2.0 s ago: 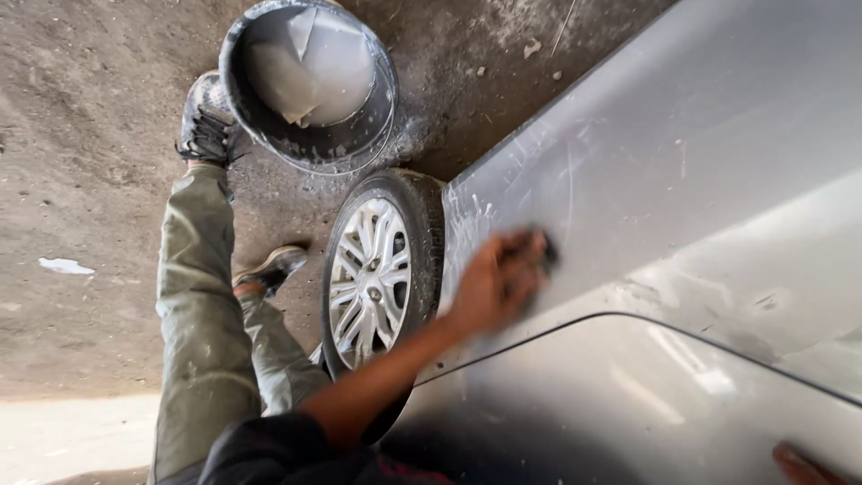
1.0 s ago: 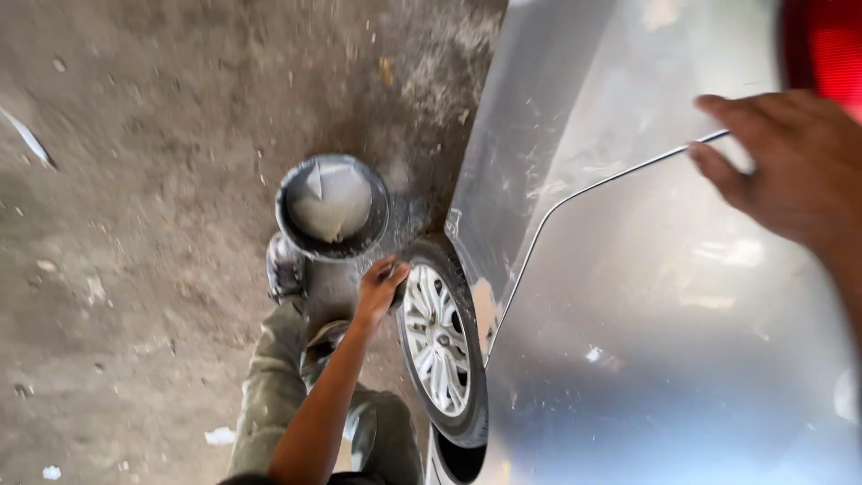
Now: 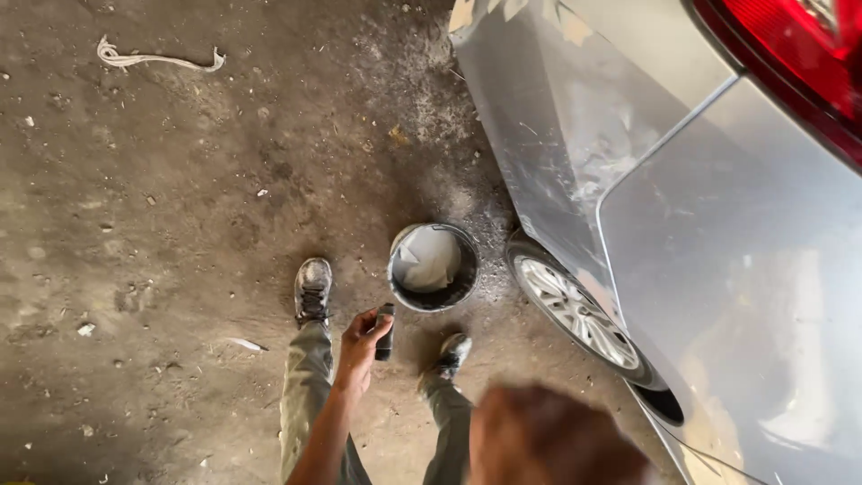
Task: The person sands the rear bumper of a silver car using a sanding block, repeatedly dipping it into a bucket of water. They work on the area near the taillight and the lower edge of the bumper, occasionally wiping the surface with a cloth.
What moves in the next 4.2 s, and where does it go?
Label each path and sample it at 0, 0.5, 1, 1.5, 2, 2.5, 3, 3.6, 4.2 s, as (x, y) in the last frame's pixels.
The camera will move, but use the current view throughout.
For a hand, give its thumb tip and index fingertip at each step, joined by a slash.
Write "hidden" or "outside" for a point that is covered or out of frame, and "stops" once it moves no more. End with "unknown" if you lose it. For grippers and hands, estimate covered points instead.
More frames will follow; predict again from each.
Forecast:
black sanding block: (384, 331) (389, 289) (401, 288) (616, 141) (552, 77) (579, 121) (515, 67) (525, 72) (564, 109)
left hand: (391, 320)/(387, 314) (396, 288)/(389, 290) (414, 282)/(407, 279) (625, 137)/(581, 111) (574, 112)/(552, 68) (578, 125)/(550, 78) (551, 104)/(530, 59) (557, 105)/(536, 58) (589, 131)/(567, 78)

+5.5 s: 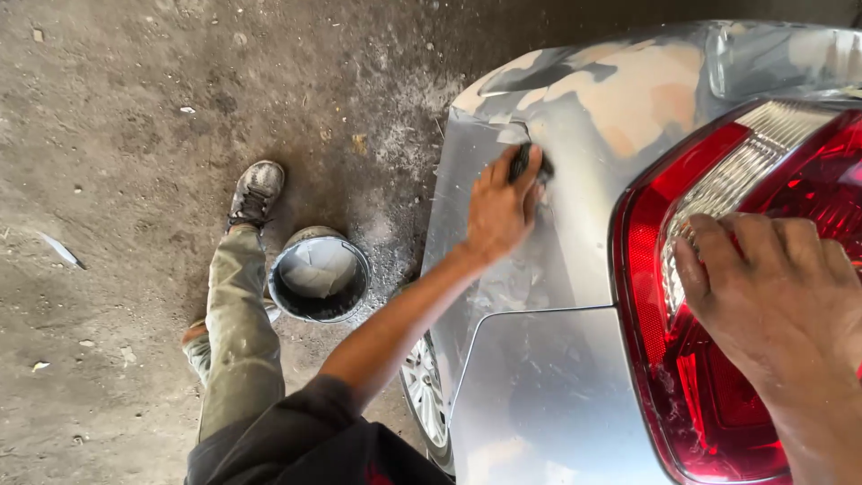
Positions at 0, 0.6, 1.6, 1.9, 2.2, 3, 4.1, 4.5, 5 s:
black sanding block: (531, 164) (528, 159) (515, 137) (523, 149) (521, 152) (521, 171) (518, 177) (526, 206) (512, 168)
left hand: (541, 204)/(545, 160) (538, 202)/(545, 159) (537, 149)/(527, 128) (539, 145)/(525, 121) (539, 152)/(527, 125) (539, 190)/(523, 160) (534, 185)/(510, 163) (536, 190)/(514, 167) (532, 185)/(512, 156)

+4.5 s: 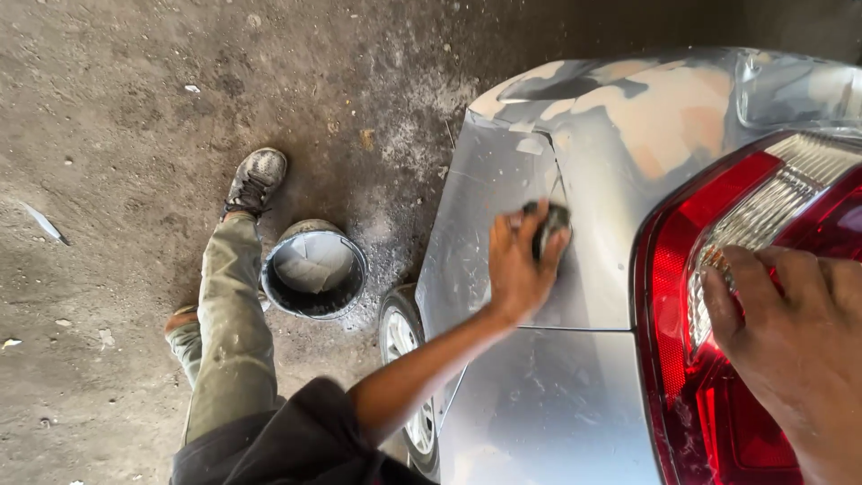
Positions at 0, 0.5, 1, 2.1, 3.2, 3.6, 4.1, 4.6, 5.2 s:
black sanding block: (548, 226) (538, 187) (543, 232) (541, 167) (542, 227) (531, 219) (541, 188) (535, 205) (540, 203)
left hand: (560, 211)/(540, 187) (556, 206)/(538, 176) (554, 237)/(538, 205) (539, 213)/(535, 170) (545, 225)/(540, 183) (551, 209)/(527, 184) (556, 203)/(532, 181) stops
right hand: (718, 281)/(741, 266) (718, 280)/(739, 266) (716, 280)/(740, 271) (715, 285)/(742, 271) (718, 286)/(743, 265) (717, 289)/(742, 267) (717, 295)/(738, 277) stops

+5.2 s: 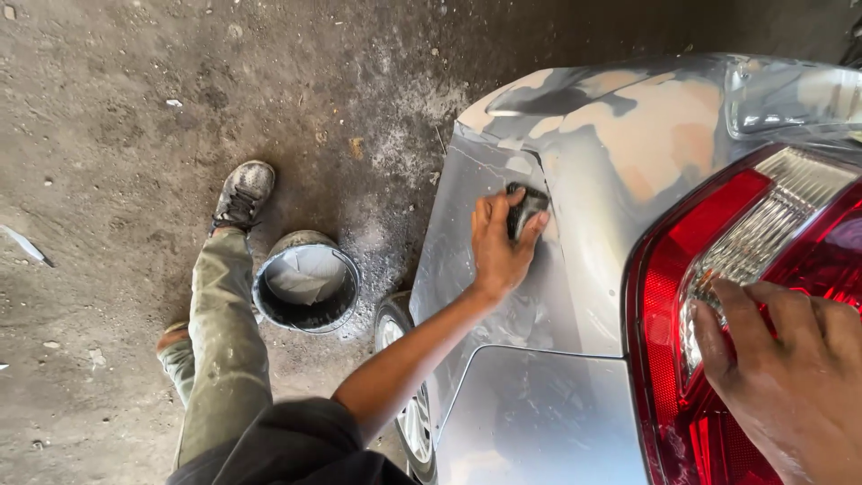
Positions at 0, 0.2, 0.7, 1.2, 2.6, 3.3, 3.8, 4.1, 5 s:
black sanding block: (527, 207) (526, 184) (522, 205) (520, 196) (527, 200) (519, 169) (520, 191) (521, 166) (519, 178)
left hand: (546, 207)/(521, 183) (547, 202)/(521, 177) (543, 199)/(518, 177) (542, 203)/(521, 185) (542, 195)/(524, 176) (536, 193)/(522, 173) (538, 196)/(523, 176) (538, 189)/(524, 169) (532, 195)/(521, 176)

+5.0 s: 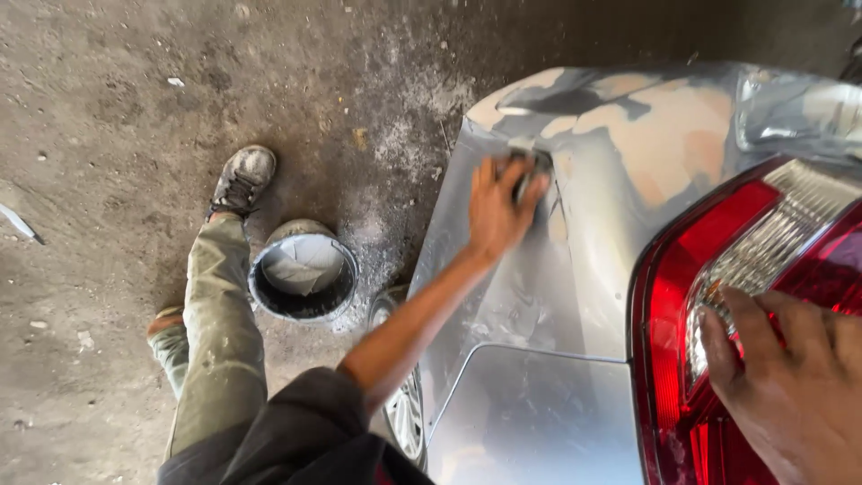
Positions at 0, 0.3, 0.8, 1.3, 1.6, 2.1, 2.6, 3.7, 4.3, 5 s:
black sanding block: (531, 174) (540, 205) (555, 188) (558, 186) (558, 180) (557, 253) (547, 190) (532, 235) (530, 215) (540, 239)
left hand: (543, 192)/(532, 172) (535, 233)/(534, 188) (550, 226)/(548, 182) (557, 213)/(548, 177) (556, 208)/(549, 172) (555, 254)/(547, 215) (549, 233)/(539, 190) (551, 221)/(523, 200) (538, 195)/(505, 205) (547, 209)/(515, 213)
right hand: (715, 313)/(741, 298) (716, 318)/(741, 294) (718, 311)/(741, 287) (719, 307)/(742, 287) (718, 306)/(742, 285) (717, 305)/(743, 282) (715, 304)/(741, 282) (728, 300)/(764, 279) outside (838, 250)/(848, 256)

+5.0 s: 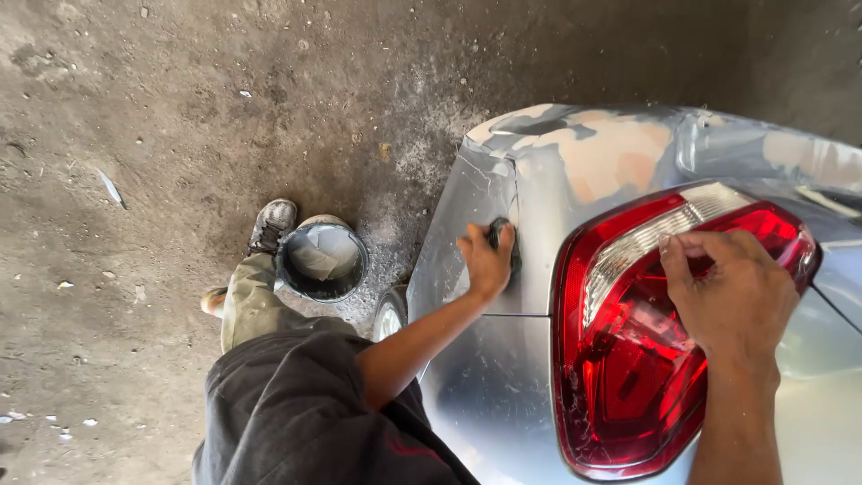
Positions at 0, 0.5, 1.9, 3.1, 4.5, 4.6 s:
black sanding block: (502, 240) (507, 208) (504, 223) (502, 197) (509, 222) (505, 232)
left hand: (508, 215)/(486, 218) (514, 203)/(489, 203) (513, 204)/(493, 208) (510, 195)/(490, 199) (519, 211)/(495, 205) (516, 214)/(495, 210)

